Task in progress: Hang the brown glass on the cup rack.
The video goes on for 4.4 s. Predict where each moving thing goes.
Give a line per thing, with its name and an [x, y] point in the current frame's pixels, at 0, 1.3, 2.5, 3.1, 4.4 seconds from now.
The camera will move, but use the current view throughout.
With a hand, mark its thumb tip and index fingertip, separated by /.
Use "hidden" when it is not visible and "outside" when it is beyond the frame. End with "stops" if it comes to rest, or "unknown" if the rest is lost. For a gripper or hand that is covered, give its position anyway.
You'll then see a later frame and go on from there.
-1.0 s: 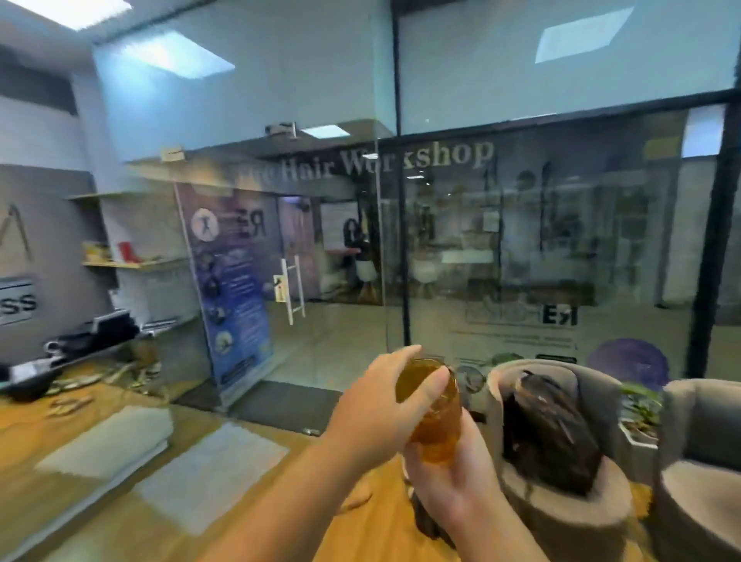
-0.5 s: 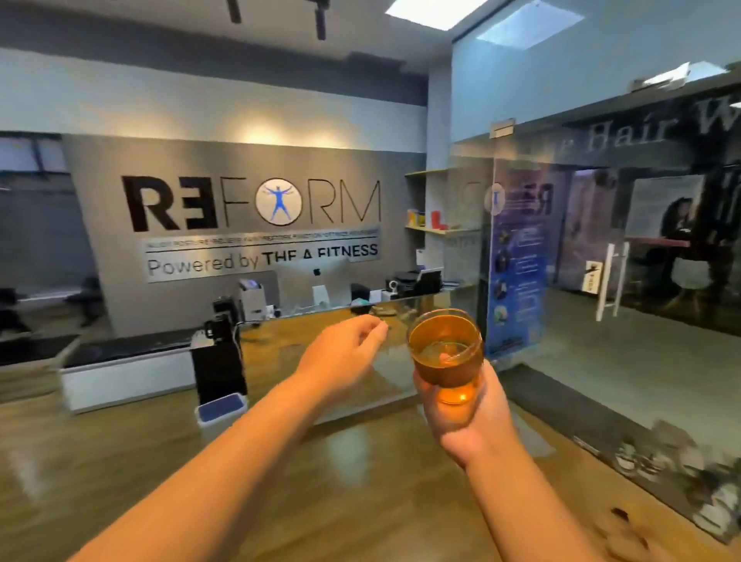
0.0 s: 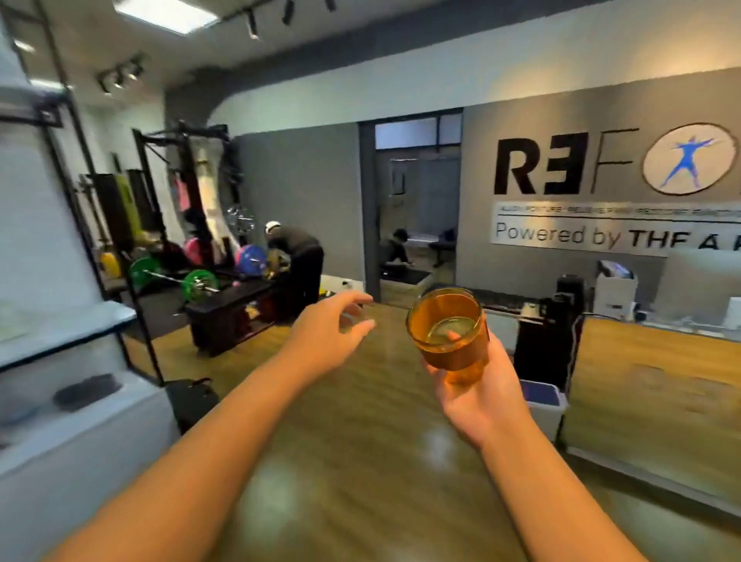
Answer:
brown glass: [449, 335] outside outside outside outside
left hand: [373, 327]/[374, 305] outside outside unknown
right hand: [469, 323]/[440, 318] outside outside outside outside

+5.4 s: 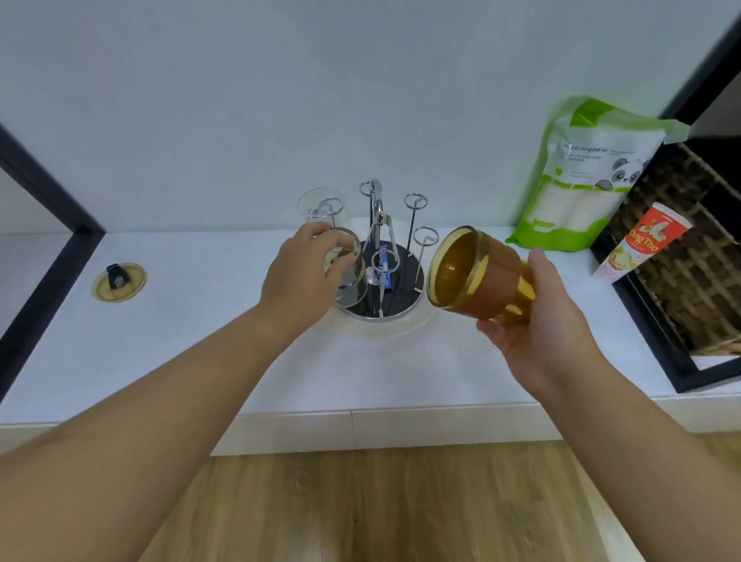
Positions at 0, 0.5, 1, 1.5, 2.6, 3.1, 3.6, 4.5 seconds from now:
brown glass: [480, 276] [432, 232] [385, 263] [378, 271] [384, 277] [403, 270] [420, 245] [429, 236]
left hand: [346, 256]/[353, 245] [350, 258]/[355, 249] [337, 253]/[345, 242] [337, 252]/[344, 241] [340, 260]/[347, 246] [347, 274]/[351, 247] [325, 236]/[329, 207] [339, 261]/[327, 222]
right hand: [528, 251]/[498, 259] [424, 208]/[446, 169] [362, 261]/[378, 218] [354, 277]/[367, 220] [352, 283]/[369, 226] [377, 284]/[397, 229] [335, 289]/[370, 235] [378, 288]/[394, 238]

